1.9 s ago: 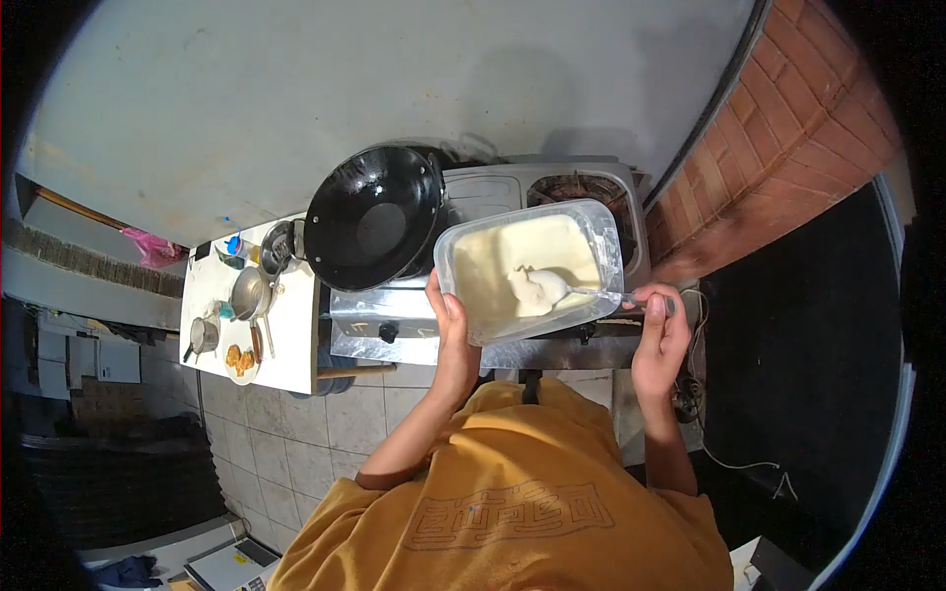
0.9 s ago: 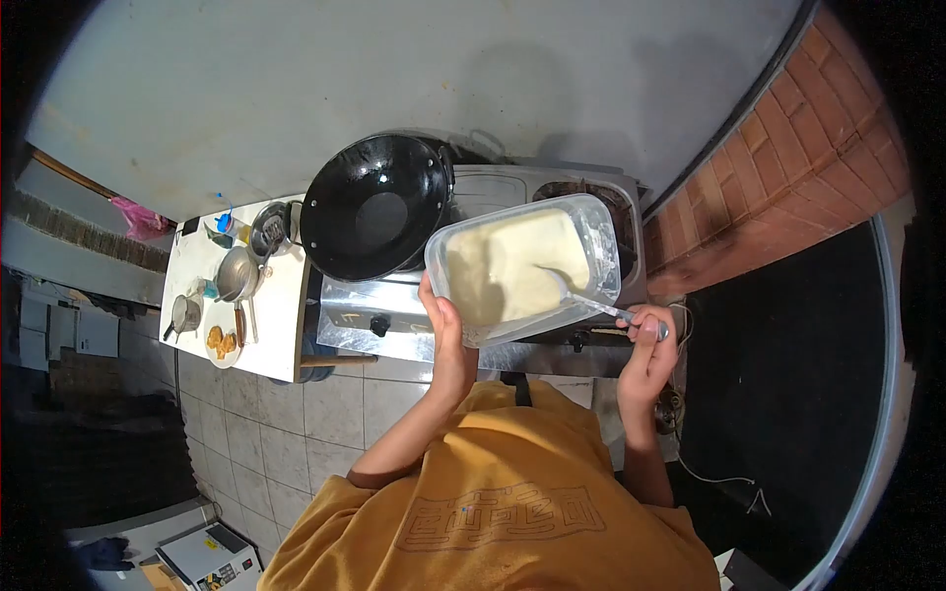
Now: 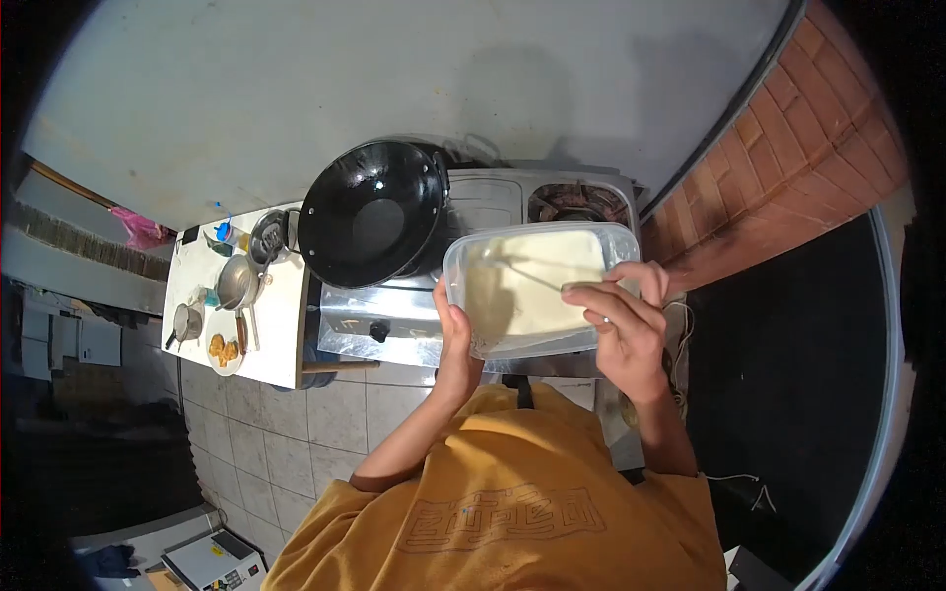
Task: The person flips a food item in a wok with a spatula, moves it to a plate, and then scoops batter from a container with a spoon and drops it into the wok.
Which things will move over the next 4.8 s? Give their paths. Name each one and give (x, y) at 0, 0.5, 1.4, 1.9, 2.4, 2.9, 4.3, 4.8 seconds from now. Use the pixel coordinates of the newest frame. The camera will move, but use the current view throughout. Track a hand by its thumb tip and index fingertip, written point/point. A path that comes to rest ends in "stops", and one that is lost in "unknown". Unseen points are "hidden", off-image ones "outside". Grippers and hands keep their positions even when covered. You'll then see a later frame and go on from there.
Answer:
clear plastic batter container: (540, 288) (541, 285) (529, 283) (531, 284) (513, 280) hidden (289, 228) (297, 214)
long metal spoon: (547, 284) (542, 301) (596, 313) (553, 337) (540, 330) (454, 284) (302, 262) (308, 228)
left hand: (445, 303)/(459, 267) (451, 305)/(456, 269) (444, 311)/(438, 277) (444, 316)/(445, 282) (426, 314)/(426, 280) unknown
right hand: (595, 306)/(581, 291) (590, 324)/(568, 311) (646, 317)/(630, 317) (599, 352)/(585, 351) (594, 341)/(575, 342) (510, 291)/(494, 293) (325, 254)/(321, 260) (332, 226)/(333, 228)

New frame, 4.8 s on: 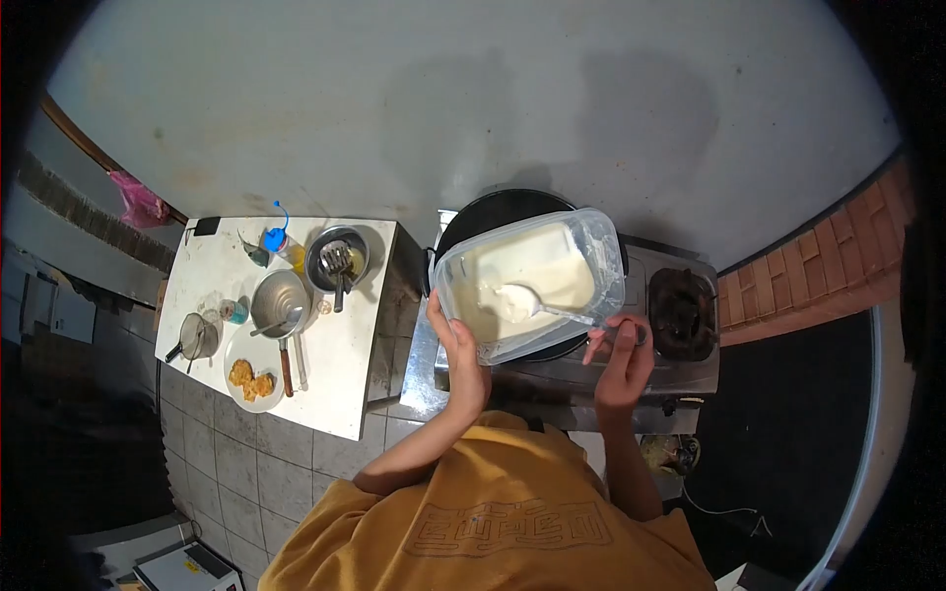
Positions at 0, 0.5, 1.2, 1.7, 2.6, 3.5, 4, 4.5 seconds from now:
clear plastic batter container: (529, 284) (539, 287) (523, 280) (511, 276) (516, 277) (521, 285) (524, 290) (537, 296)
long metal spoon: (568, 313) (552, 301) (580, 311) (540, 325) (580, 303) (559, 300) (557, 306) (562, 315)
right hand: (628, 328)/(610, 324) (606, 314)/(596, 307) (635, 305)/(616, 314) (594, 325)/(574, 330) (646, 310)/(628, 308) (614, 286)/(594, 290) (612, 291)/(592, 299) (615, 299)/(595, 309)

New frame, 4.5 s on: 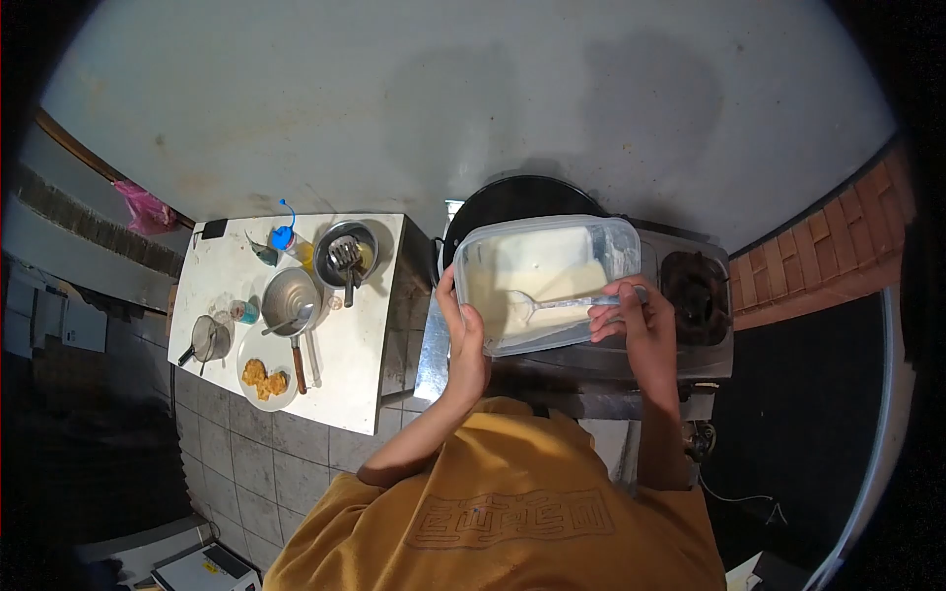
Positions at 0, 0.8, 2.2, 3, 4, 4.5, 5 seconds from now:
clear plastic batter container: (547, 282) (548, 282) hidden (464, 251) (478, 272) (470, 271) (470, 272)
long metal spoon: (573, 301) (574, 305) (572, 274) (569, 242) (569, 223) (586, 231) (587, 232)
right hand: (627, 284)/(607, 294) (627, 292)/(608, 297) (643, 256)/(623, 265) (642, 224)/(620, 232) (644, 199)/(621, 209) (659, 207)/(638, 217) (660, 207)/(639, 216)

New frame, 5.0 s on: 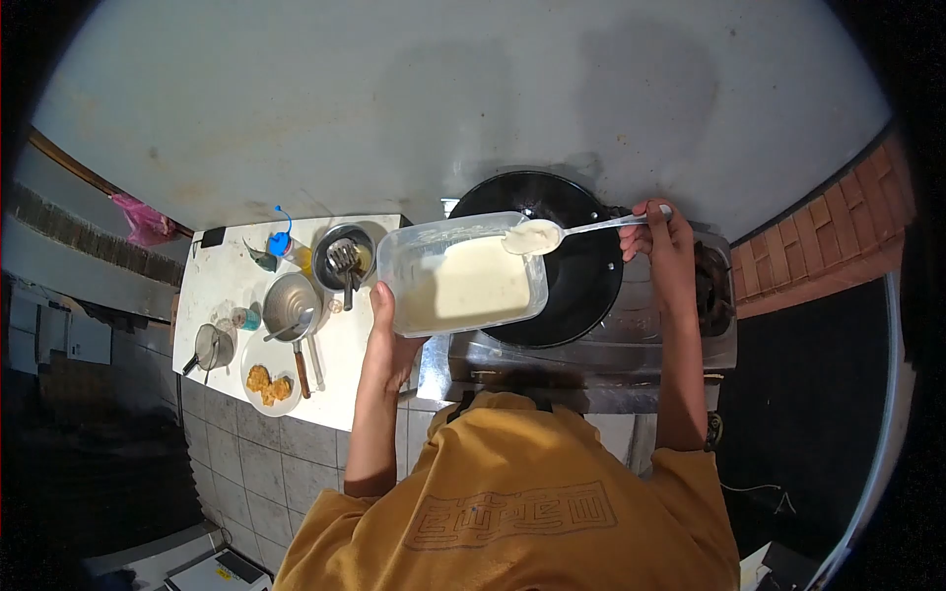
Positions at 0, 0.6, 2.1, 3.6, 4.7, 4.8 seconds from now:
clear plastic batter container: (465, 273) (465, 274) (395, 266) (388, 277) (504, 437) (542, 445)
long metal spoon: (582, 229) (580, 230) (569, 240) (572, 242) (609, 461) (630, 476)
right hand: (657, 201)/(636, 210) (653, 200)/(631, 211) (602, 213)/(594, 222) (614, 223)/(605, 227) (667, 417)/(648, 418) (668, 445)/(654, 444)

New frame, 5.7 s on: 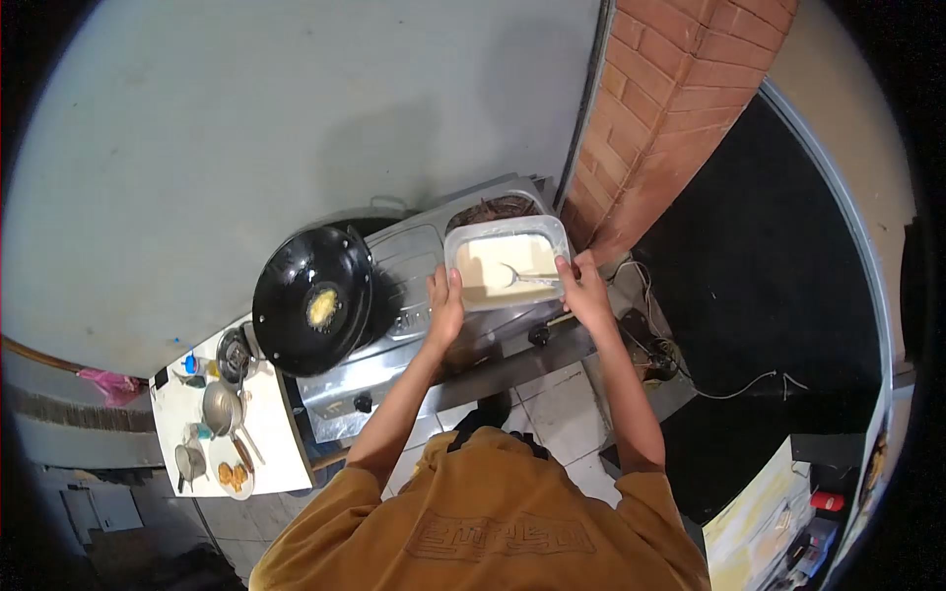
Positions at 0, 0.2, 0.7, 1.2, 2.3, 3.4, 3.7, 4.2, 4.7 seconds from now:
clear plastic batter container: (507, 262) (502, 230) (496, 219) stops
long metal spoon: (532, 276) (521, 237) (509, 218) (519, 213) hidden hidden hidden hidden hidden
left hand: (455, 271)/(443, 267) (453, 233)/(442, 234) (455, 218)/(439, 222) (455, 246)/(440, 227) (660, 525)/(662, 525) (700, 575)/(707, 566) outside/(690, 581) outside/(695, 589) outside
right hand: (559, 261)/(574, 268) (547, 223)/(562, 235) (542, 206)/(552, 222) (596, 248)/(599, 250) (735, 553)/(741, 544) (810, 482)/(816, 476) (810, 482)/(816, 475) (792, 524)/(793, 518) outside

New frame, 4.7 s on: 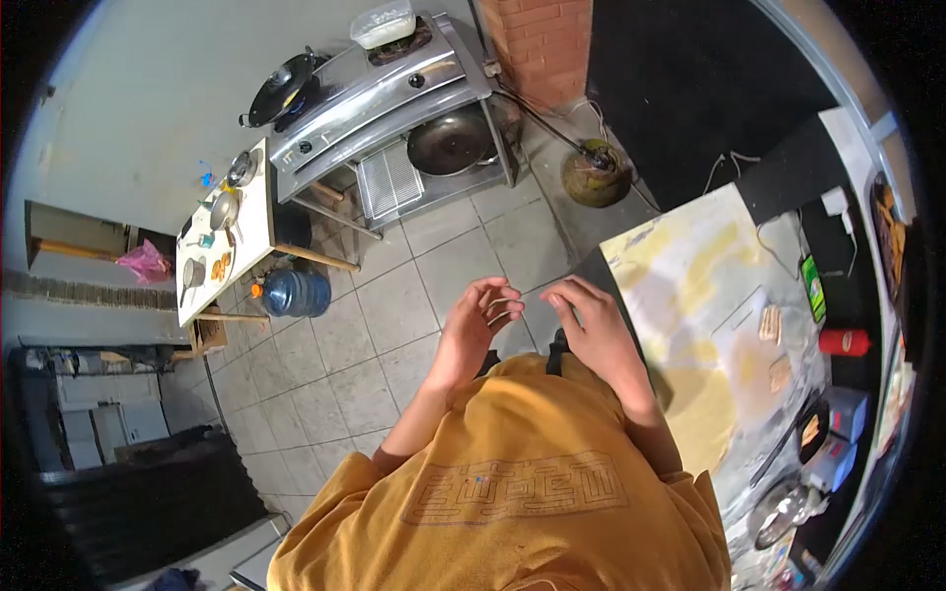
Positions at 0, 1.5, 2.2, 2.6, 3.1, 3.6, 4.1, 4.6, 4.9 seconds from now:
left hand: (474, 289)/(502, 288) (487, 295)/(518, 296) (335, 288)/(387, 270) (288, 316)/(295, 342) (259, 253)/(269, 254) (223, 233)/(229, 232) (197, 246)/(201, 243) (193, 237)/(197, 235) (196, 228)/(201, 226)
right hand: (556, 300)/(554, 297) (544, 330)/(543, 320) (390, 291)/(389, 253) (348, 285)/(353, 276) (296, 214)/(296, 214) (250, 176)/(252, 178) (223, 201)/(223, 202) (230, 186)/(236, 182) (231, 184)/(237, 174)

